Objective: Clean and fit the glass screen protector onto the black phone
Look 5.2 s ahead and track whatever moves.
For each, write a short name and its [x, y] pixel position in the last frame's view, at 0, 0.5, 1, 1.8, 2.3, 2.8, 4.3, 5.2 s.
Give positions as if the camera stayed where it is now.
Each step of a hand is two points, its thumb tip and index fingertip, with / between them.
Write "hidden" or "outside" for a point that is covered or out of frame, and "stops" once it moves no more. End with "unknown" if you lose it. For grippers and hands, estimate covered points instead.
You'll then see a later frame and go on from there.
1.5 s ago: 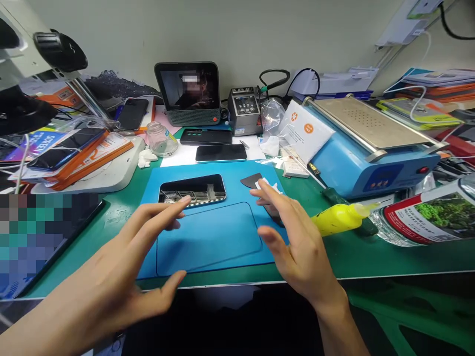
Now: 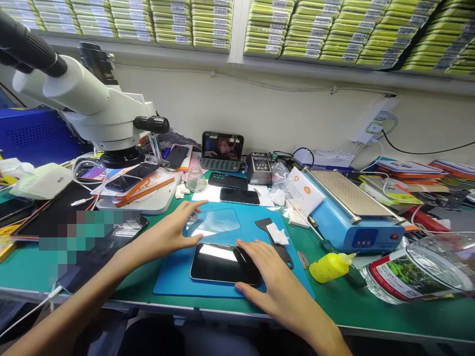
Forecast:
black phone with silver edge: [226, 264] [222, 265] [222, 270] [222, 264] [221, 268] [220, 272] [222, 265] [213, 265]
white cleaning wipe: [277, 234] [277, 234] [277, 234] [277, 234] [277, 234] [277, 234] [271, 233] [189, 248]
yellow squeeze bottle: [330, 267] [330, 267] [321, 268] [235, 285] [262, 287] [309, 283] [327, 255] [327, 255]
left hand: [202, 230]/[206, 201] [200, 271]/[207, 239] [197, 283]/[199, 245] [200, 281]/[199, 231] [199, 281]/[198, 234] [195, 283]/[197, 237] [199, 279]/[200, 234] [201, 284]/[192, 219]
right hand: [237, 282]/[234, 241] [323, 272]/[358, 260] [309, 273]/[324, 256] [245, 293]/[234, 270] [267, 294]/[258, 270] [307, 288]/[314, 263] [270, 225]/[275, 230] [195, 252]/[187, 247]

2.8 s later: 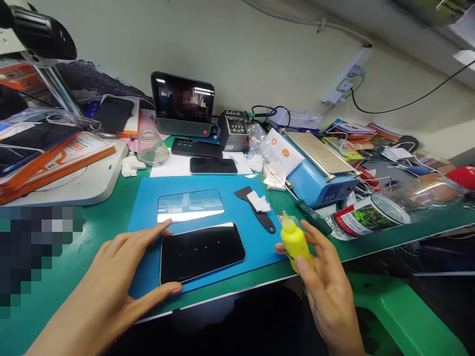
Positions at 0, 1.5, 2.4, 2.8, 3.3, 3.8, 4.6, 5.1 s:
black phone with silver edge: [202, 253] [199, 249] [186, 252] [192, 250] [192, 245] [191, 245] [196, 248] [200, 249]
white cleaning wipe: [258, 202] [256, 202] [157, 241] [159, 242] [161, 268] [178, 257] [201, 267] [208, 263]
yellow squeeze bottle: [296, 245] [305, 214] stops
left hand: [171, 276]/[165, 223] [176, 271]/[170, 220] [179, 275]/[153, 204] [175, 271]/[154, 204] [174, 278]/[164, 212] [177, 273]/[165, 209] [177, 271]/[168, 211] [176, 270]/[168, 213]
right hand: [298, 253]/[300, 225] [256, 195]/[259, 198] [163, 248]/[150, 244] [169, 259]/[152, 253] [174, 280]/[160, 271] [191, 270]/[176, 261] [215, 275]/[198, 263] [226, 276]/[209, 264]

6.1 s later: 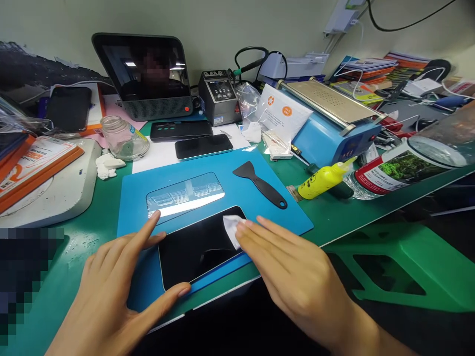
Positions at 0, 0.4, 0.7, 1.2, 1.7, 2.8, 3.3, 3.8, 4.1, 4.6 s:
white cleaning wipe: [232, 228] [239, 234] [236, 216] [194, 267] [173, 270] [232, 224] [221, 215] [282, 220] [264, 185] [262, 181]
left hand: [180, 272]/[158, 214] [181, 275]/[156, 214] [179, 274]/[157, 214] [173, 278]/[154, 216] [164, 280]/[153, 219] [126, 266]/[140, 215] [127, 268]/[137, 219] [137, 259]/[146, 223] [128, 245]/[129, 212] [175, 218]/[170, 172]
right hand: [260, 244]/[235, 237] [264, 249]/[237, 242] [252, 232]/[232, 225] [219, 301]/[196, 284] [192, 307]/[171, 288] [235, 250]/[218, 239] [229, 241]/[211, 228] [305, 219]/[295, 208] [280, 185]/[265, 171] [280, 191]/[273, 160]

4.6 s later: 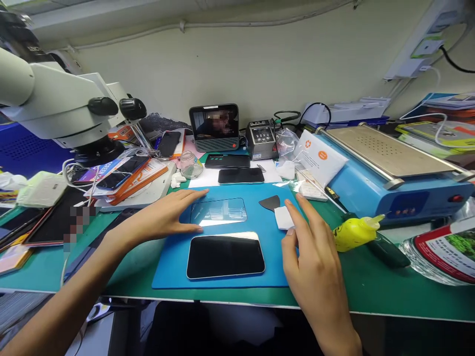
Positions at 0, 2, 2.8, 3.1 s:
glass screen protector: [218, 212] [269, 300] [231, 261] [231, 263]
right hand: [290, 228]/[285, 200] outside/[246, 268] [249, 270]/[232, 224] [249, 270]/[234, 224]

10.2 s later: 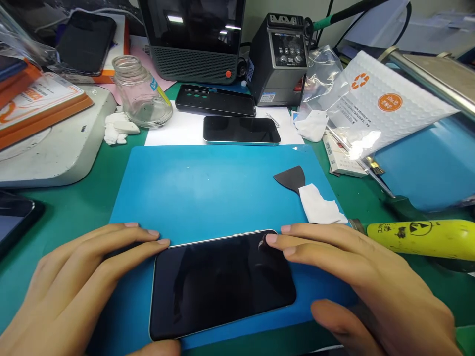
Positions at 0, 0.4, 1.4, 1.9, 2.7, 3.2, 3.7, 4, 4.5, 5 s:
glass screen protector: [221, 283] [220, 283] [215, 288] [218, 286] [220, 290] [224, 291] [222, 286] [215, 283] [209, 279] [208, 276]
black phone with silver edge: hidden [223, 278] [220, 281] [219, 282] [220, 278] [222, 281] [223, 281] [216, 284] [208, 280] [205, 278]
right hand: [308, 307]/[285, 258] [282, 280]/[274, 254] [314, 355]/[297, 325] [283, 319]/[276, 281] [291, 321]/[296, 246] [285, 334]/[274, 273] [259, 346]/[258, 274] outside/[216, 281] outside/[189, 279] outside/[165, 299]

